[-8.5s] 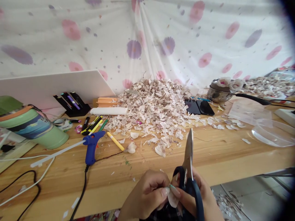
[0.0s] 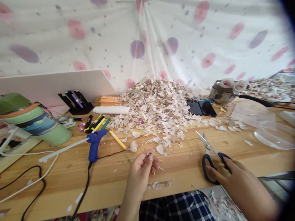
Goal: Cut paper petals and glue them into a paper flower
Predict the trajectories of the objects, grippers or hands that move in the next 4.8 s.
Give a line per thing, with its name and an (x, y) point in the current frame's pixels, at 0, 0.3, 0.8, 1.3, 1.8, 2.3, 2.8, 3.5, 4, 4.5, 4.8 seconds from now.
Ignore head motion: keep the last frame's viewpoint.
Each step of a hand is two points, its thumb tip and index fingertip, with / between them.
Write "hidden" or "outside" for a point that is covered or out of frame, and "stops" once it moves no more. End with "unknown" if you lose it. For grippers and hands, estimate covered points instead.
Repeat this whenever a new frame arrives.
blue-handled scissors: (207, 145) (203, 148) (196, 149) (194, 147) stops
small pale paper petal: (150, 153) (157, 154) (158, 155) (182, 163) (221, 120) hidden hidden hidden hidden hidden hidden
pale papery petal piece: (161, 150) (161, 150) (161, 150) (161, 150) (161, 150) (163, 152) (161, 157) (166, 170) stops
left hand: (154, 153)/(154, 152) (161, 155)/(162, 155) (160, 154)/(160, 154) (180, 162)/(182, 160) (134, 150)/(133, 143) (131, 155)/(129, 145) (157, 157)/(162, 158) (161, 168)/(163, 178) (153, 170)/(161, 173) (155, 169)/(160, 172) (155, 168)/(161, 170)
right hand: (212, 170)/(209, 164) (210, 173)/(204, 166) (194, 173)/(199, 160) (186, 163)/(182, 166) (217, 118)/(217, 118) (165, 147)/(162, 147) (163, 154)/(165, 155) (162, 170)/(164, 177) (163, 170)/(160, 176) (164, 170)/(161, 179) (164, 170)/(158, 171)

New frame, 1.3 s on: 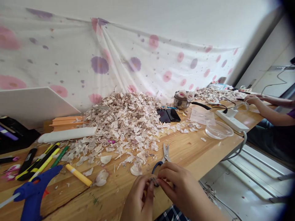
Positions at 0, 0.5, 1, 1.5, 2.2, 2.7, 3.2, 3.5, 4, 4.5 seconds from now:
small pale paper petal: (154, 180) (182, 125) hidden hidden hidden hidden hidden hidden hidden hidden
pale papery petal piece: (136, 169) (136, 169) (138, 171) (132, 183) (140, 196) stops
left hand: (153, 181)/(155, 176) (100, 184)/(100, 174) (96, 193)/(91, 181) (125, 187)/(133, 184) (132, 198)/(136, 210) (125, 203)/(134, 202) (128, 199)/(134, 202) (128, 199)/(134, 198) (128, 198)/(134, 200) (128, 197)/(134, 198)
right hand: (158, 179)/(155, 185) (179, 124)/(179, 124) (139, 165)/(135, 166) (131, 180)/(135, 180) (132, 201)/(137, 207) (136, 199)/(133, 207) (137, 198)/(135, 211) (136, 200)/(129, 202) (135, 197)/(135, 211) (136, 197)/(130, 206)

